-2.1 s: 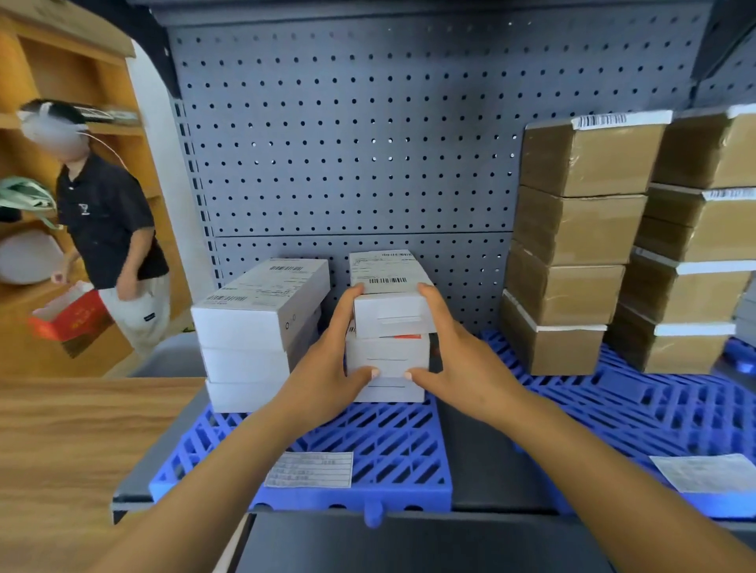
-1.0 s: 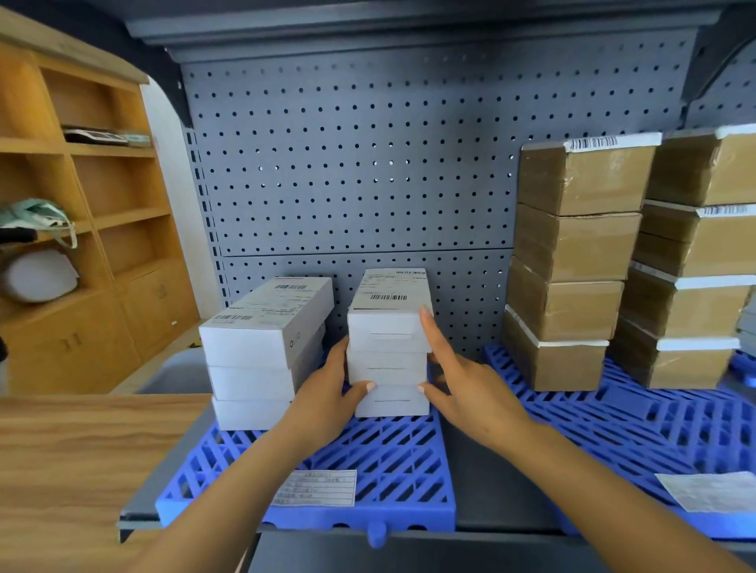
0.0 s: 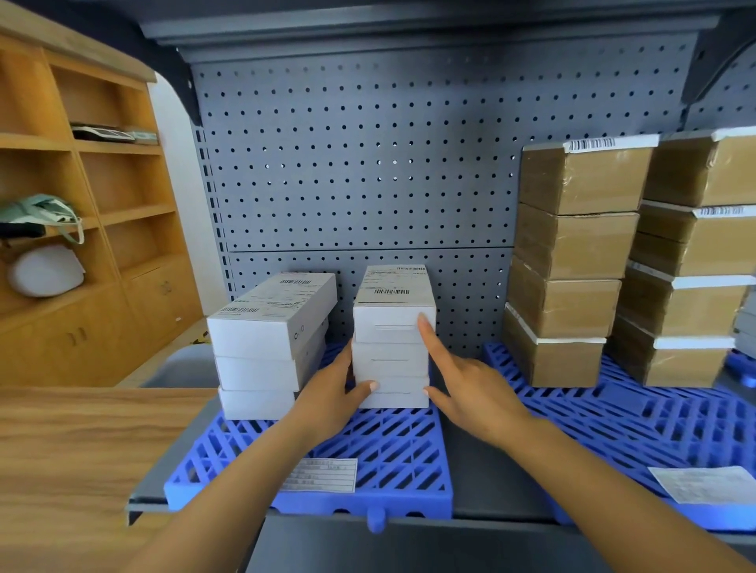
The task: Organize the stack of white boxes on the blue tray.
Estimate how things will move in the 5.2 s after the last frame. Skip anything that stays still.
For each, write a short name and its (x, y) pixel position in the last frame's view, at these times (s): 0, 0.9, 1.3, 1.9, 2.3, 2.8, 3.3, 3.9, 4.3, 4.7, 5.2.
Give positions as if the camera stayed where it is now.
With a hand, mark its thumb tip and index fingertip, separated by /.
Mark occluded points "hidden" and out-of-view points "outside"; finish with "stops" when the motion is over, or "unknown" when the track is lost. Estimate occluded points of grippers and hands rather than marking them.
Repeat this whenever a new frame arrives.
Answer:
stack of white boxes with plastic handles: (270, 345) (270, 345) (270, 345) (270, 345) (270, 345) (270, 345) (270, 345) (270, 345) (270, 345) (255, 348) (256, 346)
left hand: (376, 379)/(363, 333) (381, 350)/(373, 293) (373, 342)/(370, 296) (368, 334)/(368, 294) (369, 337)/(364, 287) (385, 368)/(358, 288) (377, 376)/(355, 292) (382, 364)/(351, 281) (293, 345)/(269, 262) (266, 371)/(242, 297) (272, 377)/(243, 303)
right hand: (422, 385)/(433, 315) (413, 353)/(416, 287) (409, 350)/(416, 289) (414, 342)/(414, 294) (419, 341)/(414, 293) (412, 374)/(422, 292) (418, 377)/(419, 290) (406, 365)/(420, 277) (341, 363)/(338, 285) (270, 385)/(264, 305) (275, 389)/(277, 306)

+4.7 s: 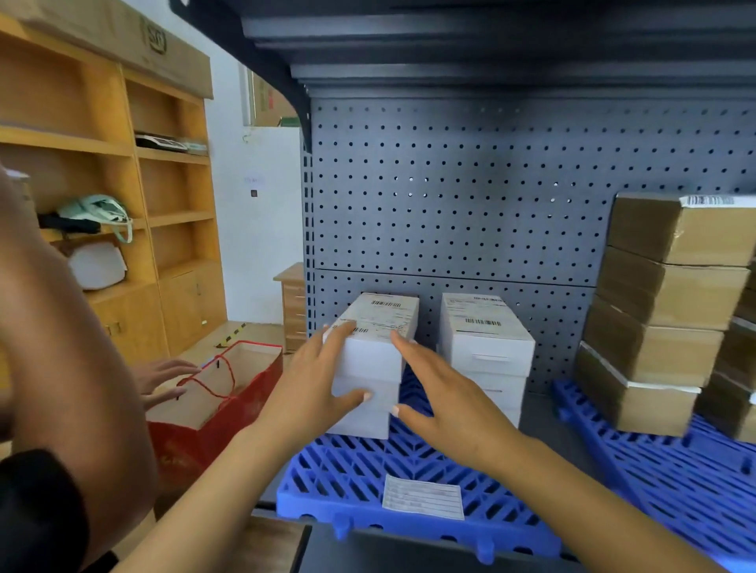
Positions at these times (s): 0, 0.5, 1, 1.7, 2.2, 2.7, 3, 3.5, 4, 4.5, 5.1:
stack of white boxes with plastic handles: (372, 366) (368, 364) (367, 356) (359, 352) (346, 358) (335, 354) (341, 351) (334, 352) (338, 352) (359, 353) (365, 354)
left hand: (373, 389)/(354, 316) (376, 395)/(357, 322) (396, 367)/(354, 324) (369, 381)/(351, 321) (366, 397)/(335, 324) (323, 405)/(302, 315) (337, 411)/(330, 320) (326, 406)/(311, 323) (384, 378)/(357, 323) (380, 368)/(356, 315) (395, 390)/(344, 305)
right hand: (387, 403)/(391, 327) (380, 407)/(395, 328) (399, 372)/(398, 302) (386, 361)/(381, 296) (374, 408)/(381, 332) (369, 358)/(377, 288) (378, 355)/(380, 291) (375, 364)/(368, 309) (363, 354)/(364, 304) (371, 365)/(366, 311) (383, 387)/(393, 313)

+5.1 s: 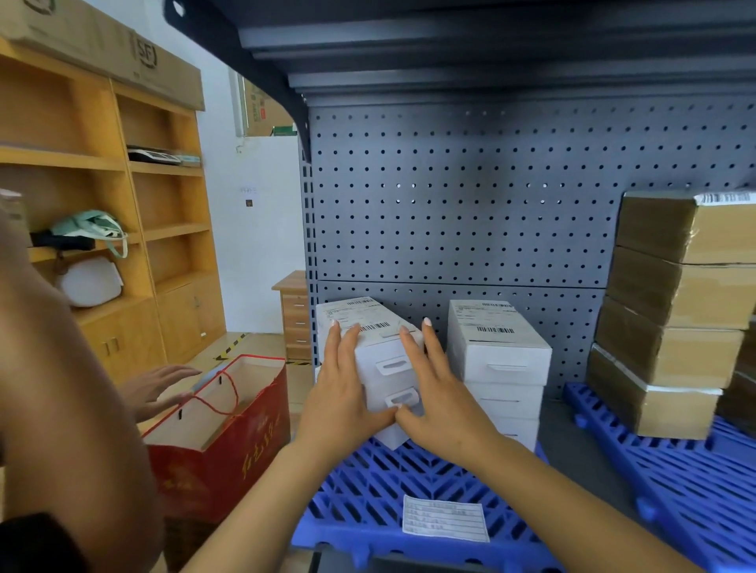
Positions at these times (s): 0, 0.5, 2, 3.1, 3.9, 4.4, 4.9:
left hand: (409, 406)/(352, 319) (389, 416)/(328, 340) (358, 421)/(361, 378) (372, 412)/(368, 374) (358, 366)/(360, 329) (362, 367)/(359, 328) (365, 369)/(357, 323)
right hand: (396, 402)/(403, 325) (388, 417)/(403, 331) (401, 425)/(410, 346) (404, 402)/(426, 341) (402, 393)/(396, 332) (409, 375)/(401, 328) (408, 379)/(403, 326)

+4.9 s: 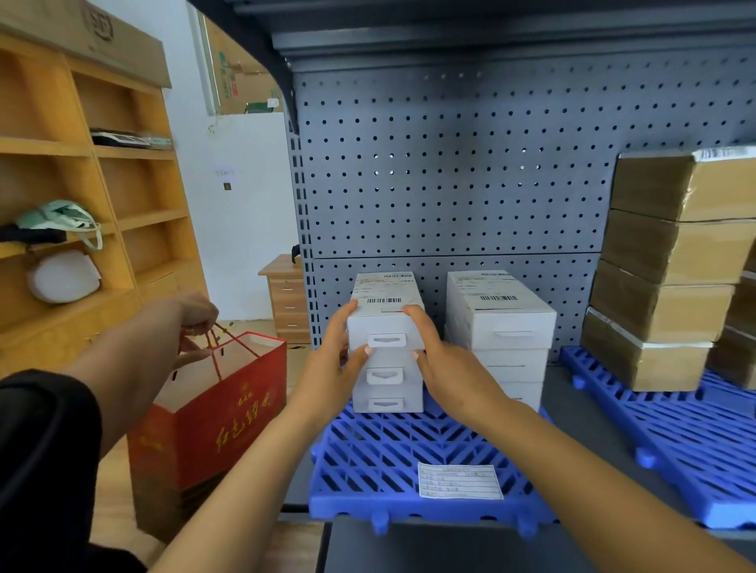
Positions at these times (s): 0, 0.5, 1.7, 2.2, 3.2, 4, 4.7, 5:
left hand: (371, 344)/(360, 298) (363, 345)/(357, 306) (353, 378)/(360, 352) (349, 363)/(347, 301) (415, 345)/(410, 269) (494, 348)/(483, 292) (482, 340)/(476, 292) (485, 342)/(481, 290)
right hand: (415, 351)/(406, 299) (406, 344)/(396, 300) (400, 374)/(403, 302) (409, 349)/(397, 299) (446, 334)/(436, 286) (532, 352)/(543, 289) (526, 343)/(524, 298) (528, 345)/(526, 297)

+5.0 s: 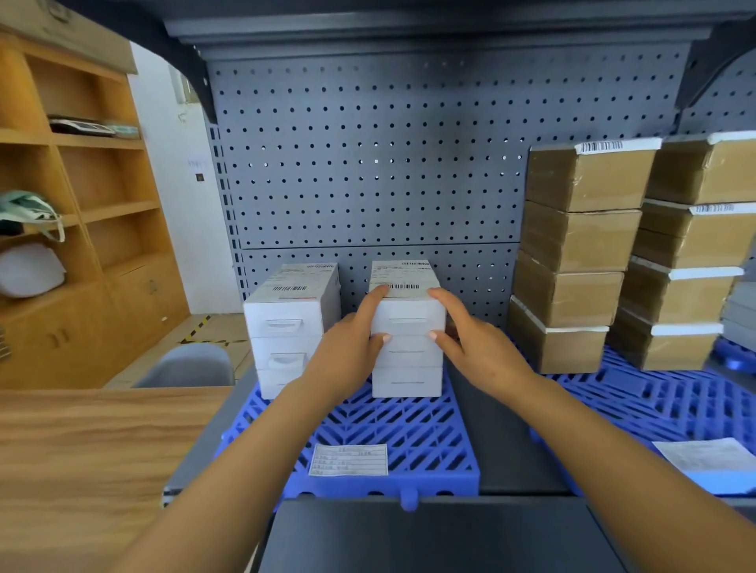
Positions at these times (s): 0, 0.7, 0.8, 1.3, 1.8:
left hand: (388, 328)/(386, 278) (282, 369)/(275, 302) (285, 368)/(276, 294) (285, 371)/(281, 296) (319, 337)/(308, 277)
right hand: (430, 331)/(430, 285) (327, 368)/(322, 301) (305, 369)/(296, 298) (318, 369)/(301, 298) (338, 345)/(336, 281)

